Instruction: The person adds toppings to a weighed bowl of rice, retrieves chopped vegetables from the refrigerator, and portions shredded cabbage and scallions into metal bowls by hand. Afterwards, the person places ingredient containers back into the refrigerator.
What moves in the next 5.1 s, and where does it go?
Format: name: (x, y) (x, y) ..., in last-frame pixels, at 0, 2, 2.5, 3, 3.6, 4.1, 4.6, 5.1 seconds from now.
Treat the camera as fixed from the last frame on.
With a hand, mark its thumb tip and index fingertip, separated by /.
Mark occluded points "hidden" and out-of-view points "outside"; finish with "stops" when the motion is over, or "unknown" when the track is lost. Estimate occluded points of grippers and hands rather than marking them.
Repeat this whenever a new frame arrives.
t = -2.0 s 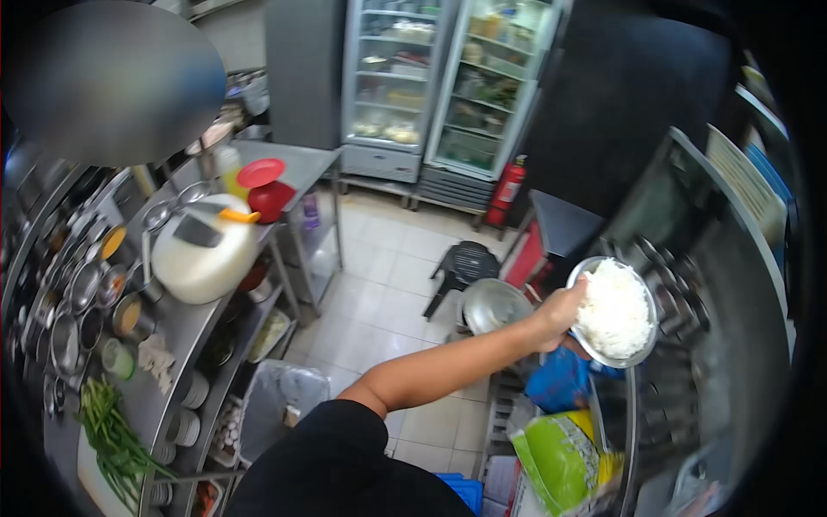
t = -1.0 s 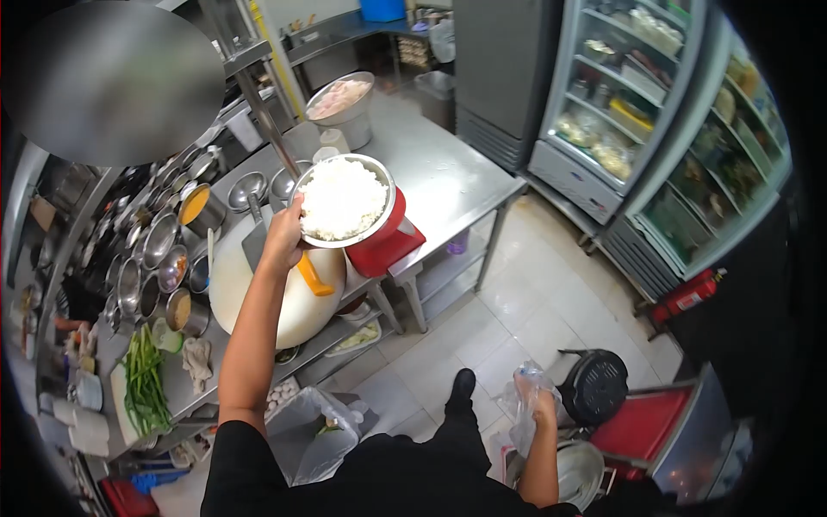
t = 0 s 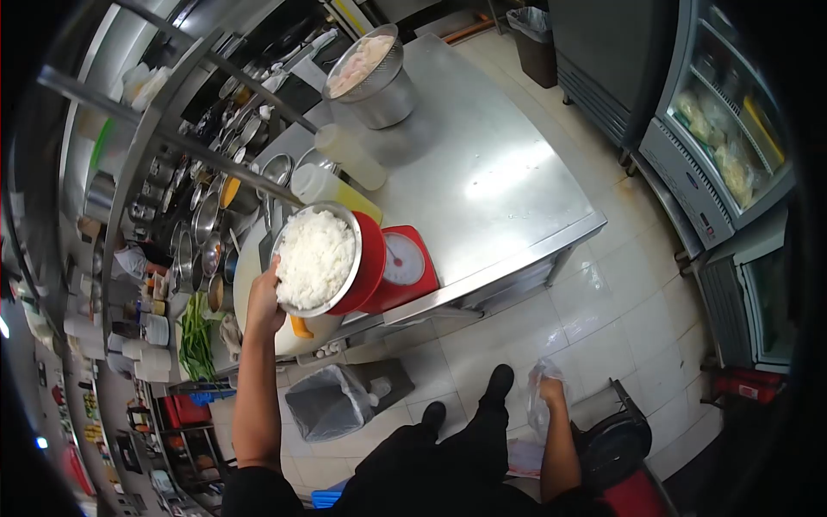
metal bowl of white rice: (315, 258) hidden hidden outside outside outside (369, 511) (390, 500)

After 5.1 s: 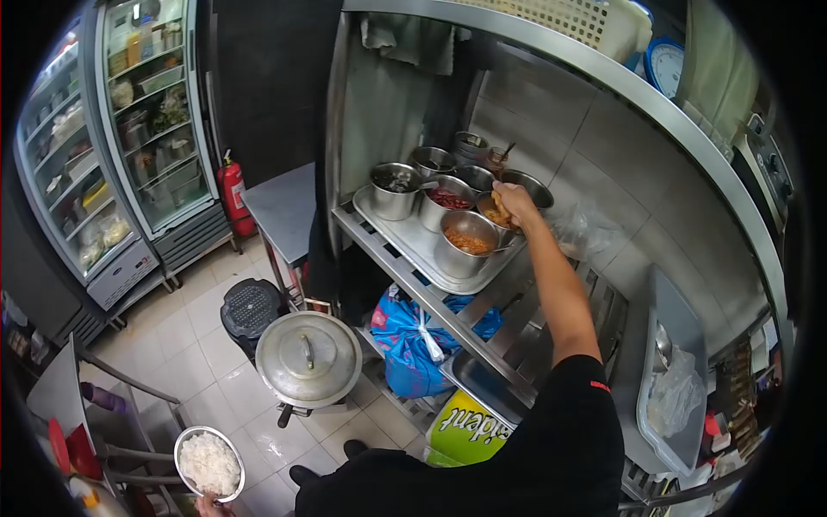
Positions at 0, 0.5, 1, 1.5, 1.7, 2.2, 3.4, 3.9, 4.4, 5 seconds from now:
metal bowl of white rice: (209, 464) (203, 445) (181, 477) outside outside outside hidden hidden hidden hidden
handful of orange topping: (500, 204) (441, 188) (157, 458) (194, 513) outside outside hidden hidden hidden hidden
small steel bowl with chopped garlic: hidden hidden hidden hidden hidden hidden hidden hidden (174, 466) (160, 400)
left hand: (210, 492)/(202, 479) (201, 477)/(199, 472) (181, 506)/(180, 503) outside outside outside unknown
right hand: (499, 185)/(499, 195) (427, 161)/(431, 177) (137, 462)/(143, 463) outside outside outside unknown

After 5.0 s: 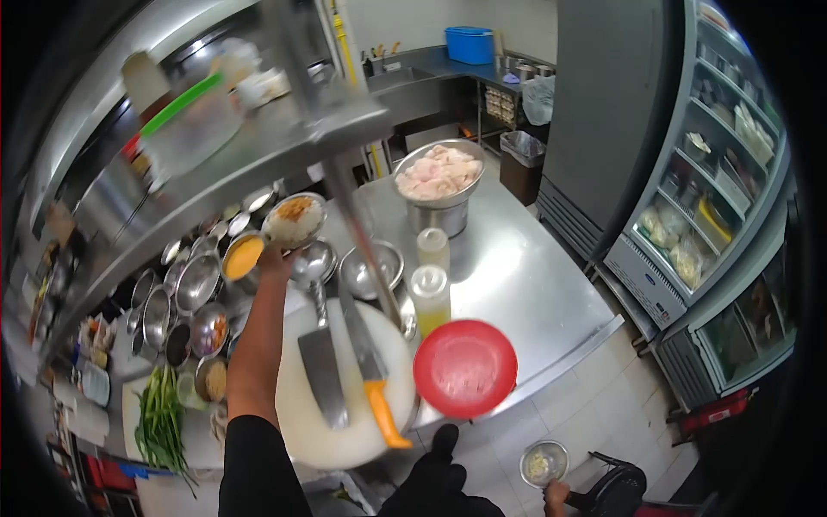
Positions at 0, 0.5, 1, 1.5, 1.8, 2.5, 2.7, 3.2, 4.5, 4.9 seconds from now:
metal bowl of white rice: (295, 220) (311, 204) (319, 213) stops
handful of orange topping: (293, 208) (311, 194) (319, 204) (322, 200) (328, 200) (328, 200) (328, 200) (328, 200) hidden hidden
small steel bowl with chopped garlic: (544, 464) (555, 465) (561, 465) (558, 453) (565, 455) (594, 417) (594, 422) (588, 430) outside outside
left hand: (287, 243)/(286, 239) (324, 214)/(316, 210) (331, 225)/(322, 228) (311, 209)/(309, 208) (316, 236)/(318, 236) (475, 203)/(476, 196) (460, 206)/(458, 203) (460, 209)/(457, 206) outside outside
right hand: (552, 480)/(548, 488) (559, 480)/(555, 490) (567, 476)/(565, 487) (558, 468)/(563, 476) (568, 472)/(564, 477) (598, 433)/(594, 439) (602, 434)/(597, 442) (598, 441)/(595, 452) (411, 498)/(414, 496) (336, 463)/(340, 451)

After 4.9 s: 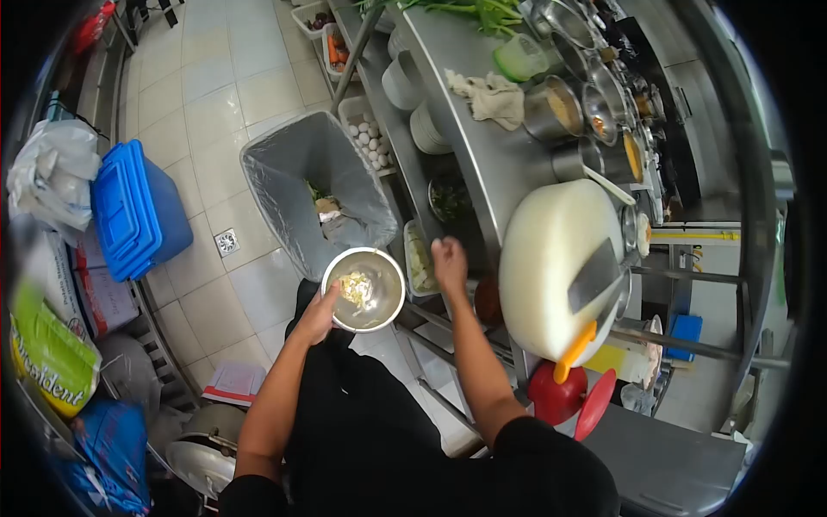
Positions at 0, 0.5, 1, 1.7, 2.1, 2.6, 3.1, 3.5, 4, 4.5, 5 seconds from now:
small steel bowl with chopped garlic: (363, 290) (362, 251) (405, 254) (417, 260) (421, 257) (418, 269) (401, 260) (403, 273) (446, 371) (457, 465) (453, 507)
handful of chopped scallions: hidden hidden hidden (458, 211) (445, 240) (415, 266) (397, 256) (398, 271) (443, 370) (455, 461) (453, 506)
left hand: (334, 280)/(345, 281) (332, 235)/(347, 242) (384, 238)/(387, 245) (403, 244)/(404, 253) (407, 241)/(409, 249) (399, 253)/(405, 260) (383, 242)/(384, 250) (390, 251)/(390, 261) (457, 349)/(445, 360) (480, 458)/(462, 458) (472, 505)/(455, 504)
right hand: (437, 242)/(445, 242) (429, 194)/(452, 176) (454, 207)/(464, 199) (456, 210)/(462, 207) (438, 244)/(441, 238) (440, 265)/(441, 260) (458, 209)/(458, 210) (421, 269)/(424, 262) (477, 381)/(481, 375) (488, 495)/(478, 493) outside

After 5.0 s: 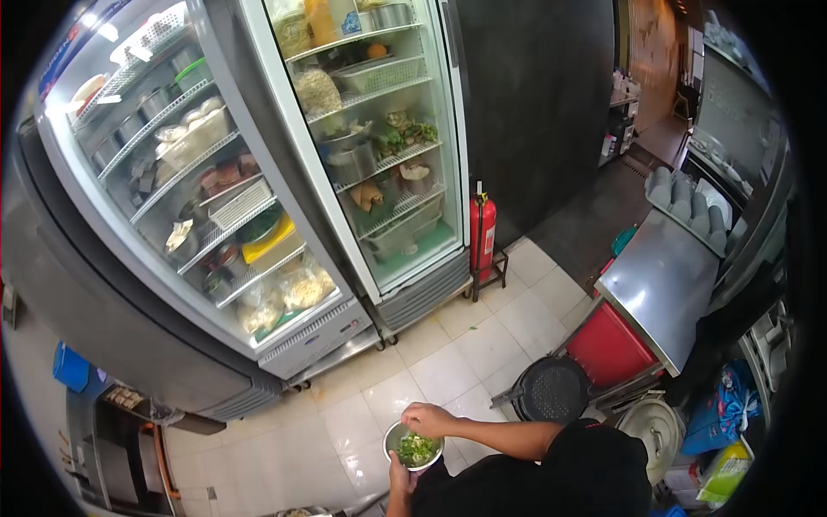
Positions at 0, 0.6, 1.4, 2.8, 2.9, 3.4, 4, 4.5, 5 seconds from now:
small steel bowl with chopped garlic: (413, 445) (381, 363) (409, 353) hidden hidden (431, 476) (416, 441) (418, 403) (437, 385)
handful of chopped scallions: (415, 448) (383, 366) (412, 354) hidden hidden (438, 474) (424, 440) (423, 407) (437, 385)
glass refrigerator door: (377, 142) (377, 142) (373, 122) hidden hidden hidden (278, 284) (242, 223) (234, 317)
left hand: (388, 450)/(407, 442) (357, 359)/(375, 364) (389, 360)/(403, 359) unknown
right hand: (408, 422)/(406, 423) (467, 243)/(466, 245) (467, 119)/(464, 134) unknown

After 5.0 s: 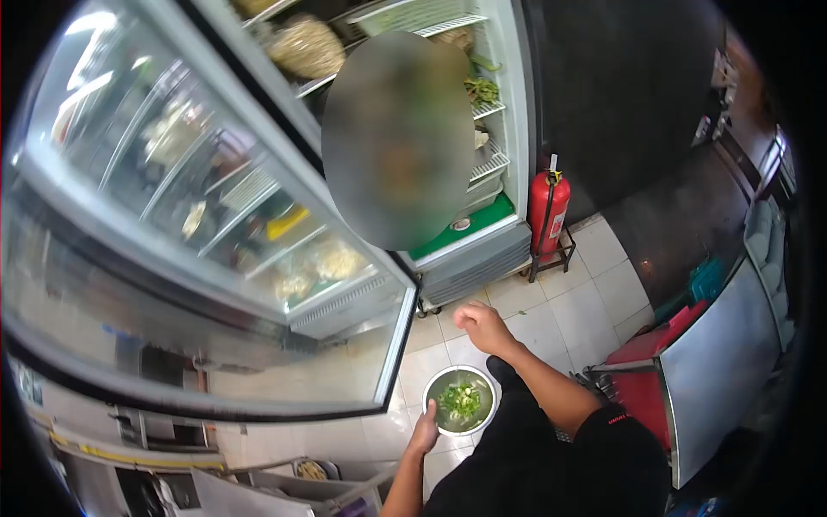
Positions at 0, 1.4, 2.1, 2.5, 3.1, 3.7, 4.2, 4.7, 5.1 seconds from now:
small steel bowl with chopped garlic: (460, 401) (436, 357) (436, 350) (430, 354) (425, 361) (475, 319) (552, 305) (682, 335) (708, 367)
handful of chopped scallions: (460, 401) (440, 357) (438, 350) (432, 349) (428, 358) (477, 320) (554, 308) (675, 335) (703, 365)
steel cup of white slices: (480, 144) (480, 144) (480, 144) (480, 144) (485, 149) (653, 229) (737, 353) (749, 378) (749, 378)
left hand: (429, 401)/(445, 407) (422, 371)/(413, 355) (415, 357)/(414, 358) (404, 349)/(415, 361) (394, 358)/(410, 369) (446, 309)/(460, 318) (530, 283)/(546, 292) (677, 306)/(675, 322) (709, 338)/(697, 333)
right hand: (464, 321)/(458, 316) (511, 282)/(511, 279) (486, 207)/(485, 207) (492, 144)/(492, 149) (494, 154)/(496, 156) (663, 250)/(665, 251) (736, 367)/(733, 371) (745, 405)/(737, 406) (724, 381)/(717, 384)

